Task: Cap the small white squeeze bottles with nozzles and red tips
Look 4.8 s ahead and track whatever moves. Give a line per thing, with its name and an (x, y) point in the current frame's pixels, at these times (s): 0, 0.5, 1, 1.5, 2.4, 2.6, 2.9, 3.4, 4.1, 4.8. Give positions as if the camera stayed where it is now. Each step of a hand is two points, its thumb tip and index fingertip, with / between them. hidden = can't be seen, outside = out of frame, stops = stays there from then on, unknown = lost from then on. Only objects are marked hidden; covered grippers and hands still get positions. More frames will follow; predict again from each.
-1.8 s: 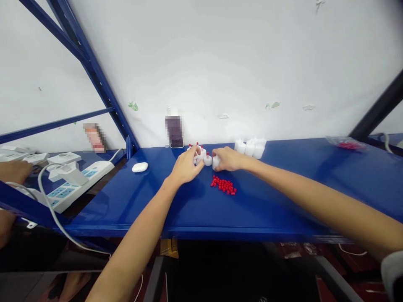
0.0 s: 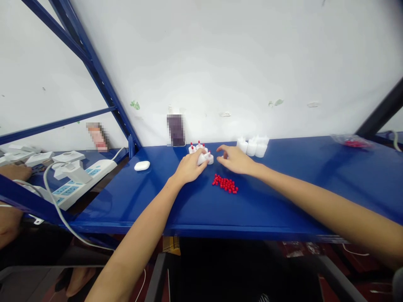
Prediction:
small white squeeze bottle: (202, 159) (203, 161) (206, 163) (204, 162) (207, 165) (207, 161) (200, 156) (190, 153) (201, 164) (196, 164)
white nozzle cap: hidden (225, 155) (212, 159) (210, 159) (212, 162) (211, 158) (206, 151) (206, 156) (205, 163) (199, 161)
left hand: (207, 161)/(207, 155) (207, 164)/(208, 157) (215, 165)/(214, 157) (213, 165)/(209, 158) (216, 167)/(214, 160) (217, 164)/(213, 157) (207, 159)/(205, 154) (197, 150)/(195, 148) (209, 166)/(204, 167) (202, 165)/(200, 166)
right hand: (218, 157)/(215, 153) (228, 152)/(223, 153) (212, 158)/(213, 151) (217, 175)/(211, 177) (217, 157)/(219, 165) (216, 151)/(218, 162) (212, 144)/(217, 154) (203, 148)/(211, 154) (217, 168)/(219, 171) (199, 186)/(197, 184)

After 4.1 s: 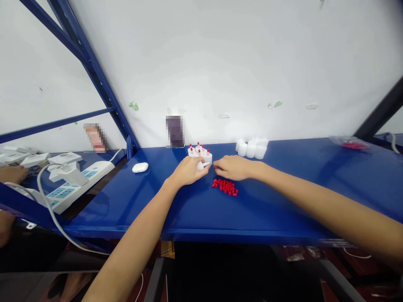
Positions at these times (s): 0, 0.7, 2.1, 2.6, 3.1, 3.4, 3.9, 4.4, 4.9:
small white squeeze bottle: (200, 166) (195, 165) (196, 164) (270, 243) (264, 223) (208, 164) (204, 168) (199, 160) (197, 162)
white nozzle cap: (205, 164) (199, 163) (200, 163) (303, 251) (283, 216) (213, 160) (208, 165) (203, 158) (202, 157)
small red tip: hidden hidden hidden hidden hidden (237, 162) (213, 160) (206, 155) (206, 158)
right hand: (217, 170)/(219, 173) (199, 189)/(197, 187) unknown

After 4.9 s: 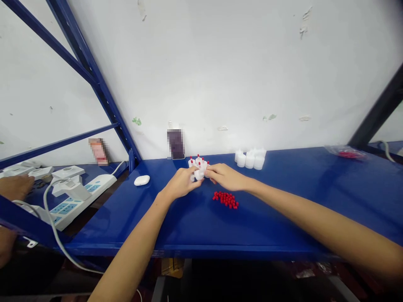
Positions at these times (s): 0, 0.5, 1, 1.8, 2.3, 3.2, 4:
small white squeeze bottle: (198, 174) (192, 176) (196, 180) (198, 179) (198, 179) (200, 182) (206, 179)
white nozzle cap: (203, 169) (202, 173) (202, 177) (202, 174) (203, 174) (203, 178) (205, 174)
left hand: (198, 179)/(199, 179) (197, 177)/(196, 174) (205, 179)/(202, 180) (206, 178)/(206, 178) (207, 177)/(207, 178) (206, 180)/(205, 180) (190, 173)/(192, 179)
right hand: (206, 172)/(214, 181) (210, 181)/(218, 185) (217, 192)/(216, 195) (204, 171)/(206, 172) (204, 171)/(206, 173) (207, 175)/(211, 182) (212, 179)/(216, 183)

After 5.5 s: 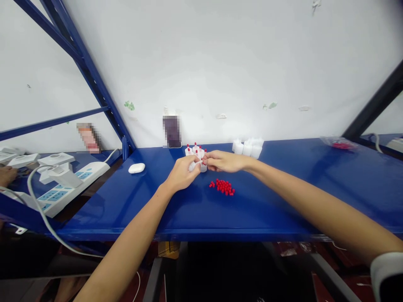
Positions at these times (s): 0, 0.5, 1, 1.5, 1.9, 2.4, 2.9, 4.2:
small white squeeze bottle: (239, 148) (239, 148) (239, 148) (239, 148) (239, 148) (237, 149) (228, 156) (195, 158)
small white squeeze bottle: (193, 165) (193, 165) (191, 164) (184, 156) (182, 156) (182, 160) (183, 159) hidden
left hand: (200, 165)/(200, 167) (200, 165)/(200, 166) (199, 160)/(199, 164) (190, 153)/(191, 150) (181, 151)/(186, 156) (187, 155)/(187, 161) (190, 154)/(191, 160) (199, 164)/(195, 151)
right hand: (204, 162)/(210, 168) (201, 156)/(206, 166) (198, 151)/(202, 163) (198, 146)/(202, 157) (195, 155)/(202, 159) (237, 142)/(238, 141) (225, 162)/(221, 154) (192, 165)/(191, 149)

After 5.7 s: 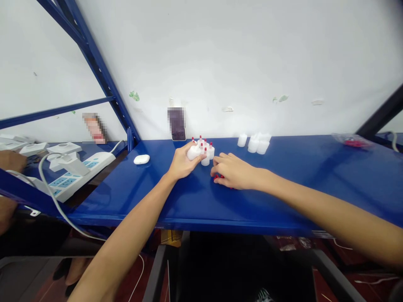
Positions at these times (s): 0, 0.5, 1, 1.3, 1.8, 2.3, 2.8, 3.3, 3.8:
small white squeeze bottle: (194, 153) (198, 155) (199, 155) (199, 157) (204, 159) stops
small white squeeze bottle: hidden hidden hidden hidden hidden (191, 152) (194, 157) (196, 159) (198, 161)
small red tip: (214, 175) (212, 142) (208, 149) (206, 150) (211, 157) (204, 149) stops
small red tip: hidden hidden hidden hidden hidden hidden hidden (214, 167) (206, 153)
left hand: (207, 155)/(201, 151) (211, 158)/(204, 152) (211, 159)/(207, 153) (211, 160)/(207, 155) (212, 163)/(210, 160) (197, 151)/(196, 155) (202, 157)/(199, 159) (202, 160)/(199, 163) (204, 161)/(202, 163)
right hand: (216, 180)/(216, 179) (213, 145)/(212, 146) (210, 150)/(209, 150) (209, 151)/(207, 152) (213, 156)/(213, 163) (214, 156)/(221, 162) (215, 175)/(218, 177) (214, 175)/(219, 175) (207, 158)/(207, 159)

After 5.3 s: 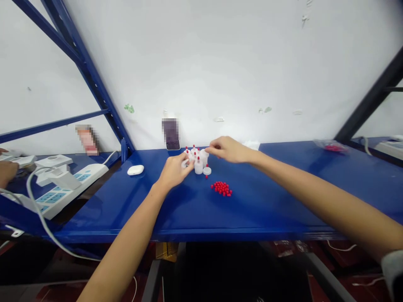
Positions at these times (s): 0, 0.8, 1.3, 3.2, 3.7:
left hand: (195, 162)/(191, 165) (193, 160)/(194, 163) (195, 165)/(196, 158) unknown
right hand: (205, 153)/(217, 160) (205, 178)/(211, 179) (197, 161)/(198, 164) (231, 142)/(229, 134) (221, 158)/(216, 155)

